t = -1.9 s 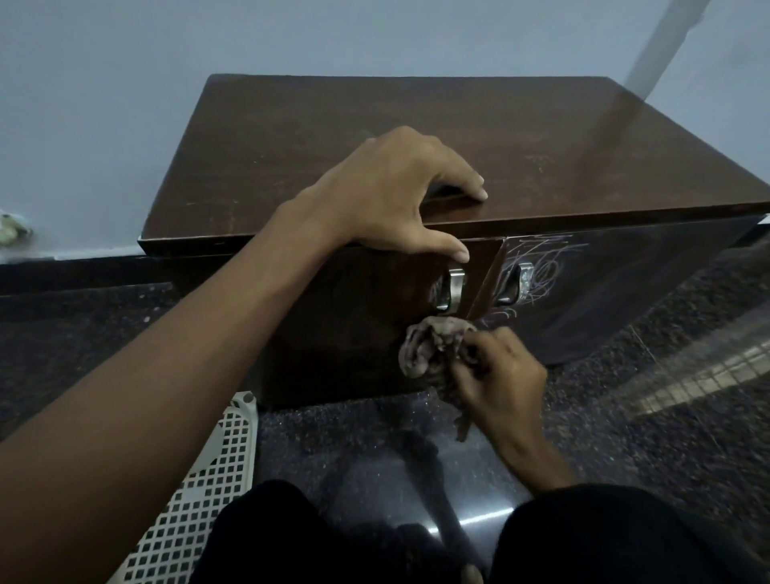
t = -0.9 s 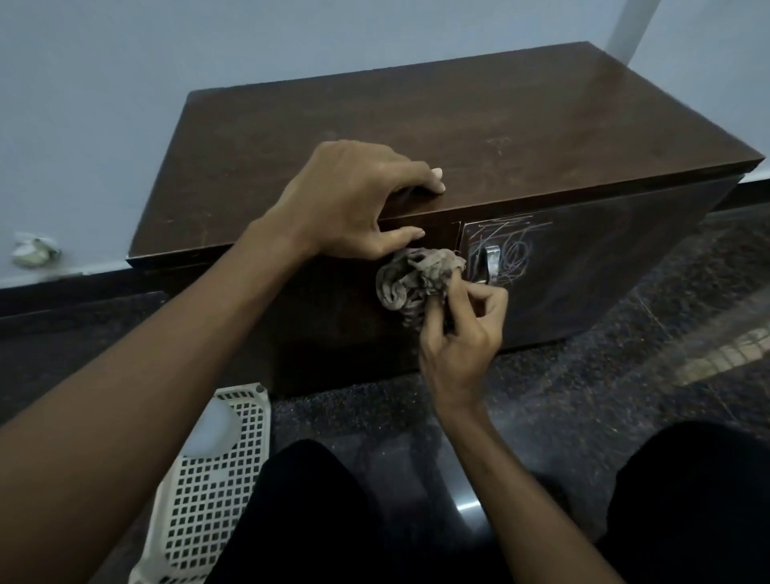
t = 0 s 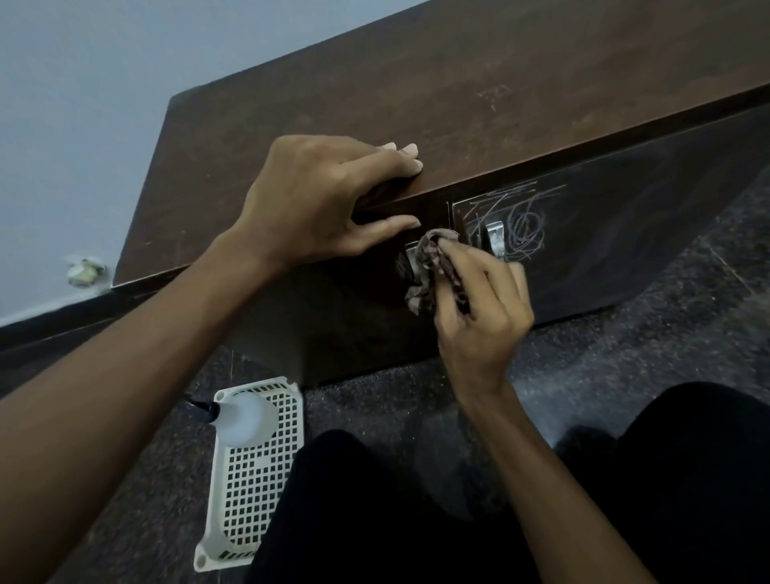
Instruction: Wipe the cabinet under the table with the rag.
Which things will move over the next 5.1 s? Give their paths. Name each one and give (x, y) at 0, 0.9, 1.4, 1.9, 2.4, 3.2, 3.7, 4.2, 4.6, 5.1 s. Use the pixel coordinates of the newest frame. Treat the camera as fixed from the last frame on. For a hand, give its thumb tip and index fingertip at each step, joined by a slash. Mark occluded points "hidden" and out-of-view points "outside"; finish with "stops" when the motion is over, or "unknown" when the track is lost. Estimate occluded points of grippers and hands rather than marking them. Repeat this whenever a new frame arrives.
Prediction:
striped maroon and beige rag: (436, 272) (440, 293) (438, 322) (407, 332) (442, 318) (354, 312) (365, 297) (365, 292) (371, 298) (374, 318)
right hand: (454, 261)/(453, 241) (453, 287)/(439, 270) (448, 326)/(440, 306) (425, 326)/(422, 321) (467, 322)/(467, 313) (392, 286)/(397, 293) (395, 268)/(394, 273) (392, 266)/(387, 274) (399, 283)/(392, 288) (394, 306)/(382, 310)

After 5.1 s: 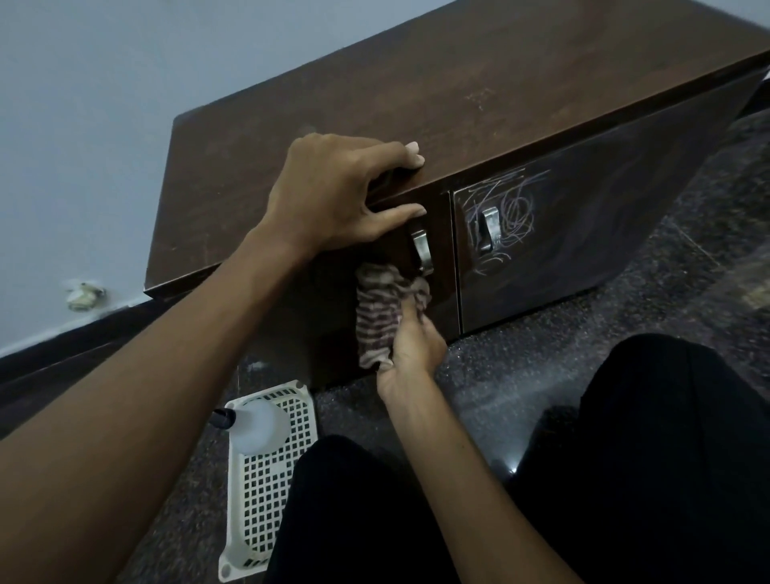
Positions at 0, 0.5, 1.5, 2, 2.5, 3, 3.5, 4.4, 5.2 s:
striped maroon and beige rag: (384, 309) (362, 295) (324, 313) (441, 282) (448, 264) (442, 292) (457, 311) (427, 336) (476, 313)
left hand: (425, 200)/(415, 158) (427, 200)/(415, 159) (427, 200)/(415, 159) (426, 196)/(447, 163) (423, 196)/(450, 170) (427, 196)/(453, 168) (401, 263)/(384, 243) (429, 361)/(440, 341) (470, 313)/(450, 297)
right hand: (402, 296)/(391, 302) (388, 261)/(391, 264) (346, 295)/(360, 291) (477, 246)/(471, 253) (474, 219)/(479, 236) (470, 253)/(471, 264) (463, 271)/(469, 276) (444, 355)/(439, 333) (483, 311)/(475, 290)

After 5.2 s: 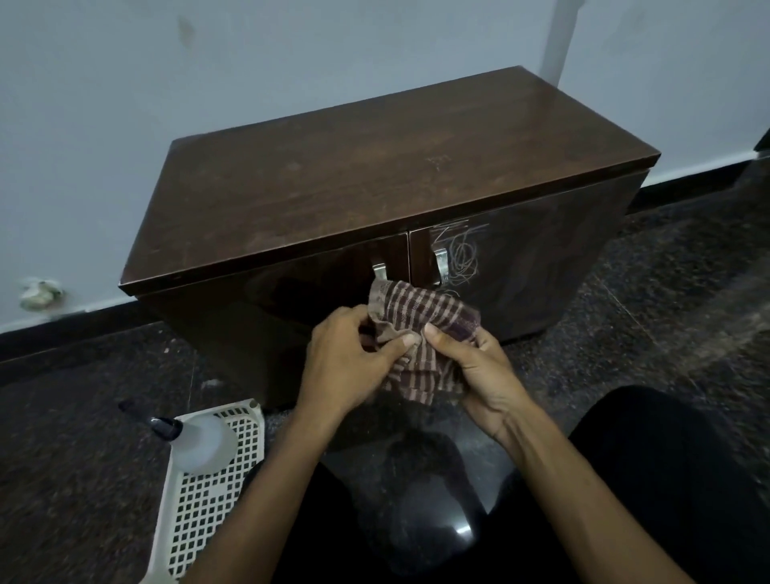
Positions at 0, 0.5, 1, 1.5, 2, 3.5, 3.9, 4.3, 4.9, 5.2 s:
striped maroon and beige rag: (420, 335) (445, 262) (489, 250) (481, 260) (468, 257) (432, 322) (421, 329) (406, 292) (401, 294) (409, 300)
left hand: (414, 334)/(399, 320) (397, 236)/(432, 193) (396, 228)/(431, 189) stops
right hand: (425, 332)/(422, 316) (452, 283)/(453, 251) (492, 253)/(496, 232) (481, 265)/(475, 247) (471, 261)/(463, 241) (441, 333)/(435, 299) (433, 331)/(432, 323) (408, 290)/(405, 295) (407, 298)/(403, 288) (415, 302)/(426, 290)

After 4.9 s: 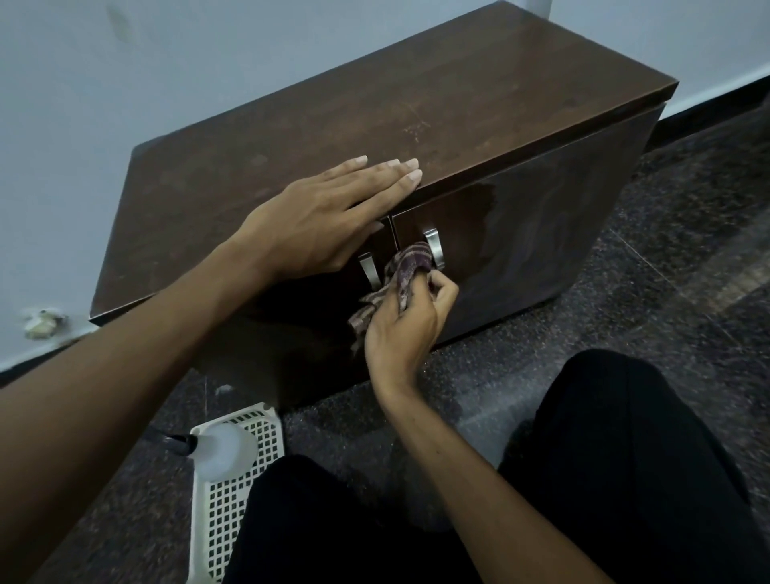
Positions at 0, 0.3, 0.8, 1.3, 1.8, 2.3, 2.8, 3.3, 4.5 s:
striped maroon and beige rag: (395, 284) (405, 289) (399, 286) (478, 273) (486, 237) (486, 240) (491, 227) (511, 221) (435, 298)
right hand: (402, 288)/(396, 277) (412, 290)/(421, 276) (410, 285)/(405, 282) (480, 284)/(492, 243) (478, 256)/(473, 216) (471, 252)/(459, 231) (466, 244)/(451, 232) (504, 231)/(490, 202) (430, 307)/(421, 279)

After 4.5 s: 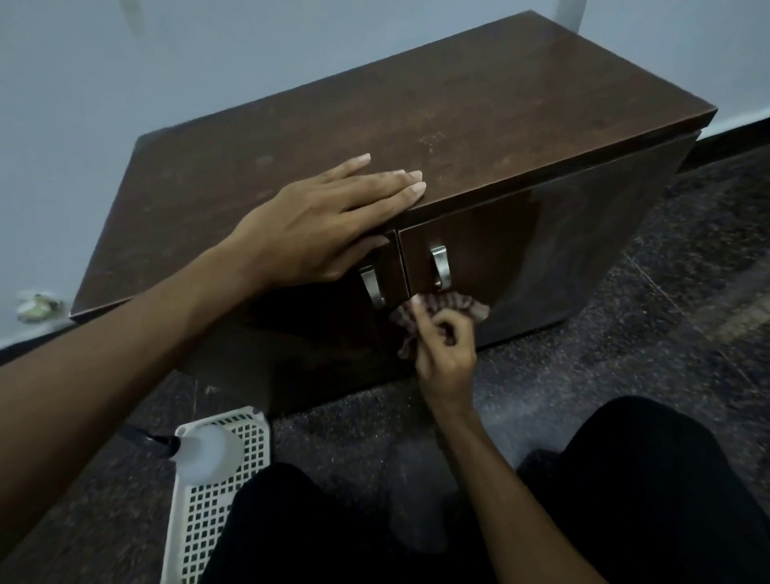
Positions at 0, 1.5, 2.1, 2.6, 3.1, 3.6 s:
striped maroon and beige rag: (438, 315) (400, 358) (318, 407) (261, 465) (212, 540) (219, 526)
left hand: (386, 223)/(411, 174) (381, 231)/(383, 182) (270, 394)/(285, 413) (240, 466)/(238, 435) (192, 546)/(179, 527) (201, 539)/(173, 516)
right hand: (432, 324)/(425, 295) (409, 359)/(414, 337) (327, 382)/(312, 367) (270, 448)/(270, 429) (229, 521)/(232, 522) (238, 529)/(237, 520)

